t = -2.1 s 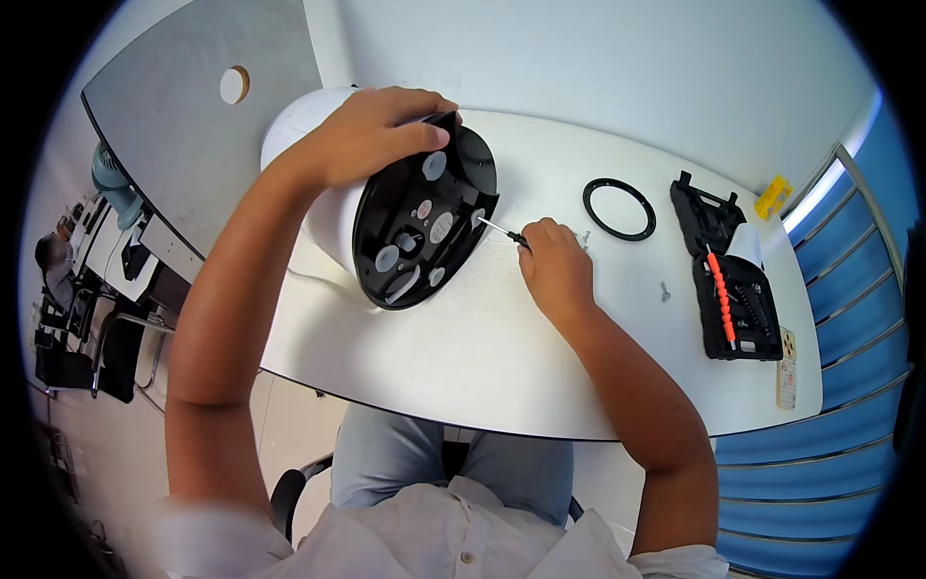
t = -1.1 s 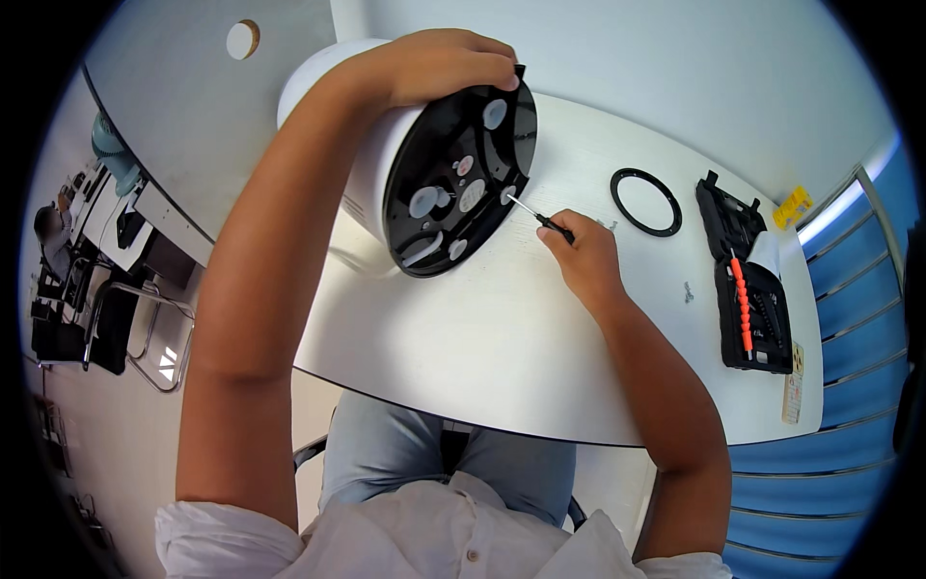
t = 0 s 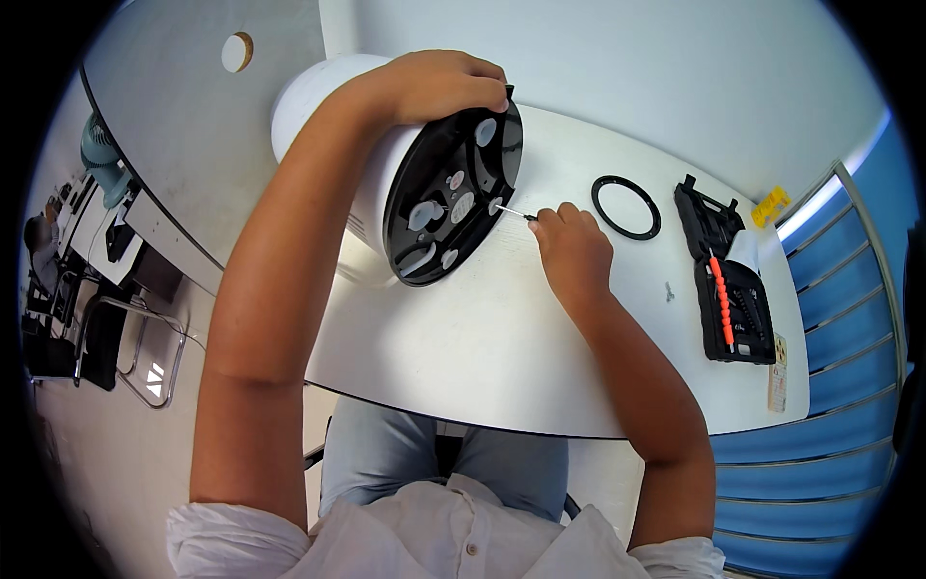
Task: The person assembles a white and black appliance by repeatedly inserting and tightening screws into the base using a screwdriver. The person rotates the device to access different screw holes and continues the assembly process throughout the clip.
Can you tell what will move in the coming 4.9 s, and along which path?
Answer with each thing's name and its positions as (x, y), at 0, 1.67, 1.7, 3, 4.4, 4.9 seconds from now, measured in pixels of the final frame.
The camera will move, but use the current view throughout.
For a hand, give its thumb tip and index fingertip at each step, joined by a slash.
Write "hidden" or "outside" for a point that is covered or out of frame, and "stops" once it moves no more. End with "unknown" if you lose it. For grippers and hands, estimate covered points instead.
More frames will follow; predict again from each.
white appliance with black base: (414, 177) (411, 174) (409, 174) (430, 164) stops
black-handled screwdriver: (531, 219) (518, 226) (516, 226) (479, 270) (475, 269) (472, 263)
left hand: (495, 106)/(487, 98) (468, 110)/(475, 101) (469, 109)/(475, 100) (516, 85)/(503, 97) stops
right hand: (539, 225)/(549, 227) (519, 229)/(531, 242) (521, 229)/(532, 240) (496, 287)/(499, 281) (482, 278)/(496, 283) (502, 285)/(499, 284)

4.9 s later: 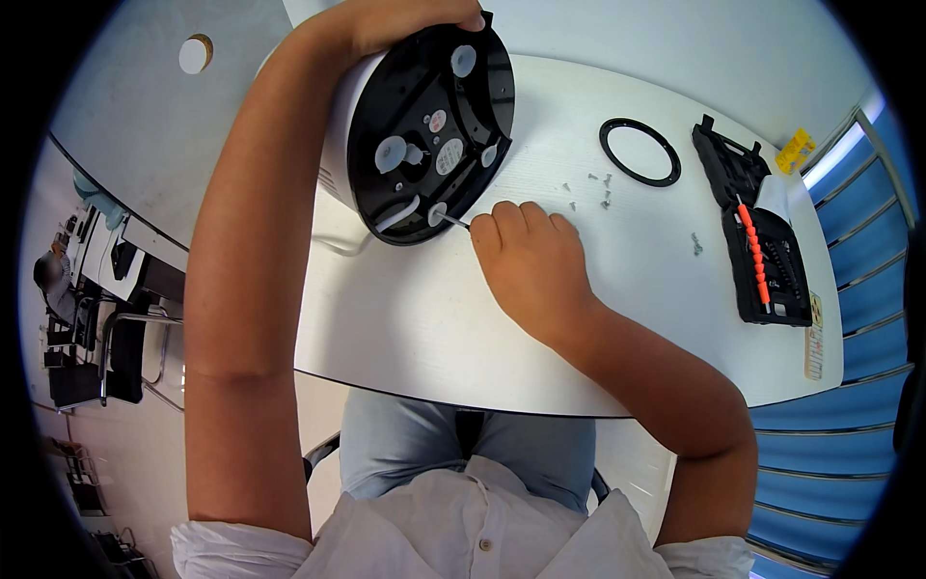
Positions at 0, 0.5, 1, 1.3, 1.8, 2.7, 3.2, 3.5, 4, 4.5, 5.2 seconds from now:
white appliance with black base: (399, 127) (403, 125) (400, 126) (394, 132) (391, 134) (396, 131) (394, 134) (394, 131) (374, 127) (352, 151) (329, 176)
black-handled screwdriver: (466, 226) (481, 228) (471, 232) (483, 236) (485, 229) (488, 234) (482, 239) (489, 245) (613, 127) (535, 154) (524, 175)
left hand: (477, 22)/(468, 40) (484, 23)/(473, 42) (478, 25)/(467, 43) (472, 27)/(465, 45) (475, 25)/(470, 42) (482, 25)/(476, 42) (480, 24)/(472, 42) (481, 30)/(471, 48) (469, 7)/outside (272, 225)/(245, 206) (244, 252)/(301, 209)
right hand: (503, 247)/(499, 246) (482, 237)/(506, 247) (477, 234)/(490, 251) (483, 242)/(498, 233) (484, 240)/(507, 239) (491, 244)/(512, 244) (483, 241)/(494, 255) (488, 243)/(492, 260) (581, 119)/(580, 144) (507, 145)/(505, 122) (488, 169)/(480, 146)

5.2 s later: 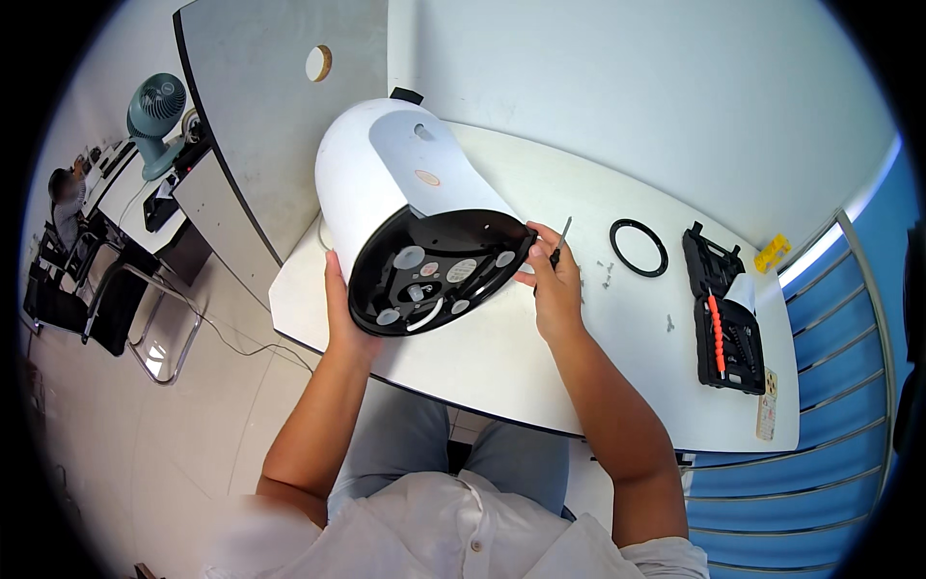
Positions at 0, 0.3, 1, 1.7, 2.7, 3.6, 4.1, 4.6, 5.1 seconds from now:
white appliance with black base: (417, 217) (423, 212) (397, 207) (406, 220) (387, 223) (396, 212) (400, 202) (416, 225) (418, 224)
black-handled screwdriver: (556, 253) (561, 254) (525, 291) (502, 298) (468, 346) (405, 386) (346, 393) (348, 414) (351, 414)
left hand: (329, 252)/(382, 235) (319, 210)/(365, 204) (266, 172)/(319, 160) (276, 188)/(337, 166) (245, 279)/(279, 241) (258, 226)/(292, 215) (277, 190)/(310, 184) (283, 197)/(310, 194) (290, 201)/(313, 198)
right hand: (533, 244)/(528, 225) (536, 242)/(538, 213) (493, 281)/(496, 249) (475, 295)/(477, 280) (442, 341)/(431, 280) (397, 378)/(358, 346) (362, 372)/(337, 347) (363, 387)/(351, 369) (364, 385)/(360, 371)

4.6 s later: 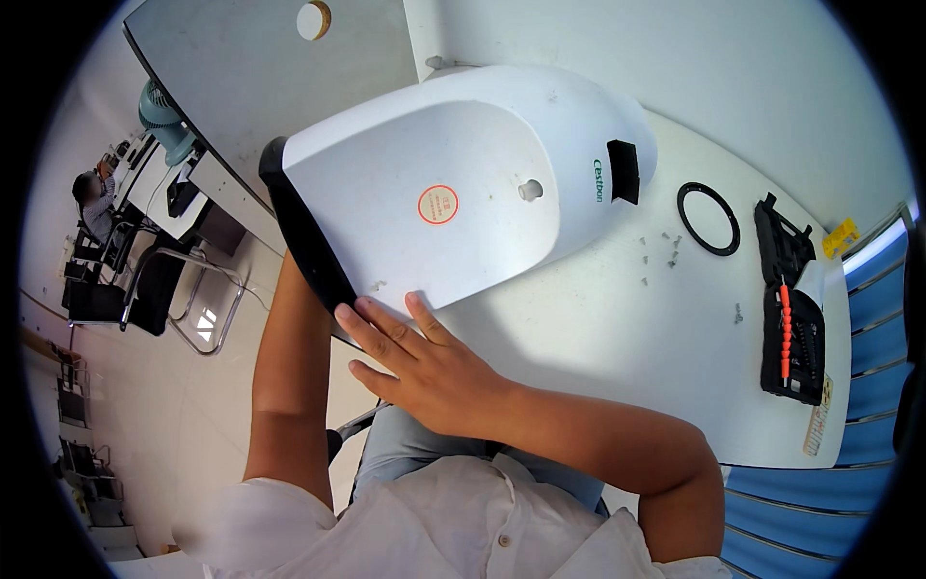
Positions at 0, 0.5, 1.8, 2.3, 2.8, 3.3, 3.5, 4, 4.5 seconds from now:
white appliance with black base: (449, 188) (451, 187) (456, 190) (489, 197) (461, 199) (516, 203) (544, 203) (554, 201) (582, 201)
black-handled screwdriver: (368, 414) (370, 414) (619, 230) (635, 224) (577, 316) (612, 332) (615, 352) (616, 367) (626, 364)
left hand: (300, 167)/(331, 160) (307, 170)/(334, 164) (338, 206)/(341, 196) (358, 227)/(356, 208) (343, 222)/(351, 199) (384, 247)/(373, 204) (380, 258)/(334, 212) (428, 280)/(421, 220) (472, 302)/(468, 219)
right hand: (385, 384)/(372, 363) (385, 382)/(381, 365) (602, 207)/(611, 170) (617, 207)/(613, 188) (537, 313)/(544, 290) (582, 320)/(585, 326) (596, 332)/(594, 304) (610, 338)/(604, 309) (656, 326)/(648, 299)

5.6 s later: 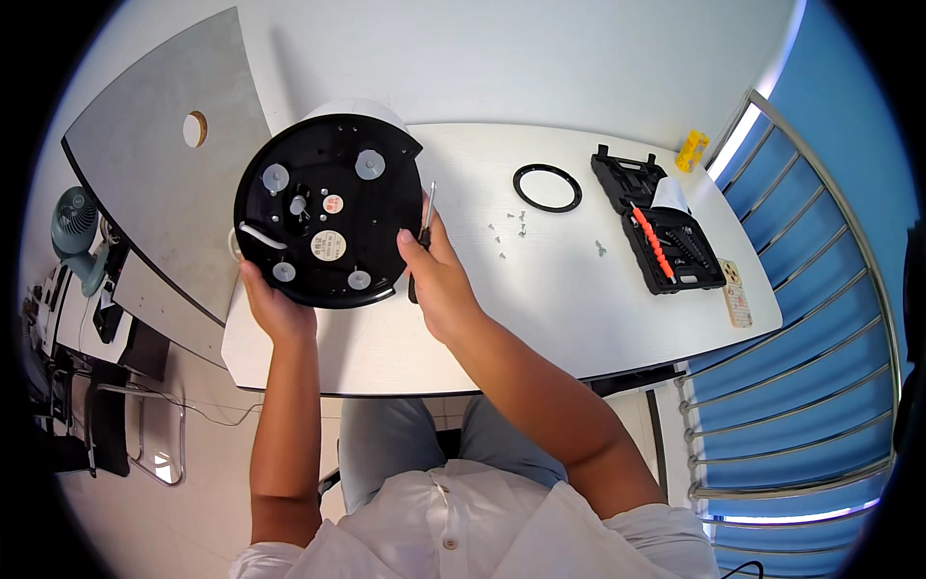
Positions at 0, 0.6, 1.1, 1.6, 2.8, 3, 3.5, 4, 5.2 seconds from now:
white appliance with black base: (330, 206) (390, 183) (370, 202) (330, 216) (355, 211) (351, 213) (350, 210) (347, 216) (336, 228)
black-handled screwdriver: (425, 236) (493, 188) (477, 191) (363, 162) (616, 200) (584, 201) (526, 214) (541, 207) (551, 202)
left hand: (239, 264)/(256, 230) (339, 253)/(320, 219) (288, 282)/(284, 261) (273, 181)/(306, 179) (303, 173)/(302, 139) (305, 180)/(284, 132) (290, 135)/(278, 106) (272, 150)/(267, 123) (244, 189)/(230, 166)
right hand: (400, 227)/(416, 190) (465, 185)/(463, 170) (447, 194)/(445, 186) (367, 180)/(358, 169) (606, 212)/(603, 212) (574, 212)/(571, 212) (528, 221)/(521, 212) (537, 214)/(535, 209) (542, 209)/(550, 212)

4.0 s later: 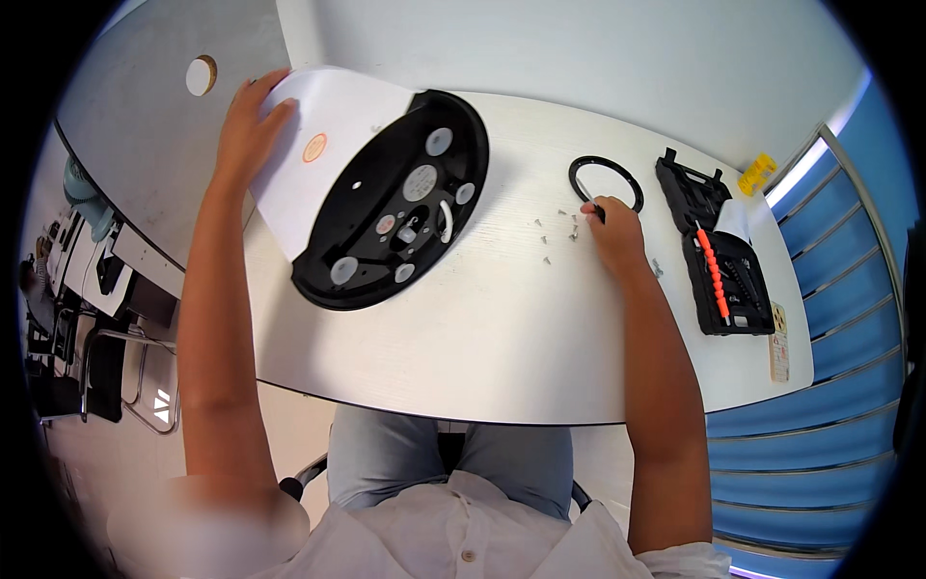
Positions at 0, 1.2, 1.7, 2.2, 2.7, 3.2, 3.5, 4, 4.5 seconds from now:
white appliance with black base: (368, 185) (354, 197) (353, 192) (308, 187) (299, 188) (300, 186) (303, 188) (301, 188) (330, 183)
black-handled screwdriver: (595, 207) (608, 203) (465, 189) (343, 204) (326, 204) (321, 180) (326, 159) (326, 173) (588, 158)
left hand: (285, 102)/(283, 71) (251, 144)/(238, 117) (258, 143)/(243, 116) (267, 135)/(250, 93) (294, 173)/(324, 110) (275, 175)/(316, 115) (288, 153)/(319, 115) (289, 152)/(320, 121) (288, 150)/(317, 109)
right hand: (590, 214)/(587, 208) (597, 210)/(604, 214) (426, 193)/(435, 184) (344, 167)/(346, 158) (342, 155)/(342, 157) (321, 144)/(335, 130) (322, 143)/(340, 124) (319, 149)/(341, 142) (572, 166)/(570, 164)

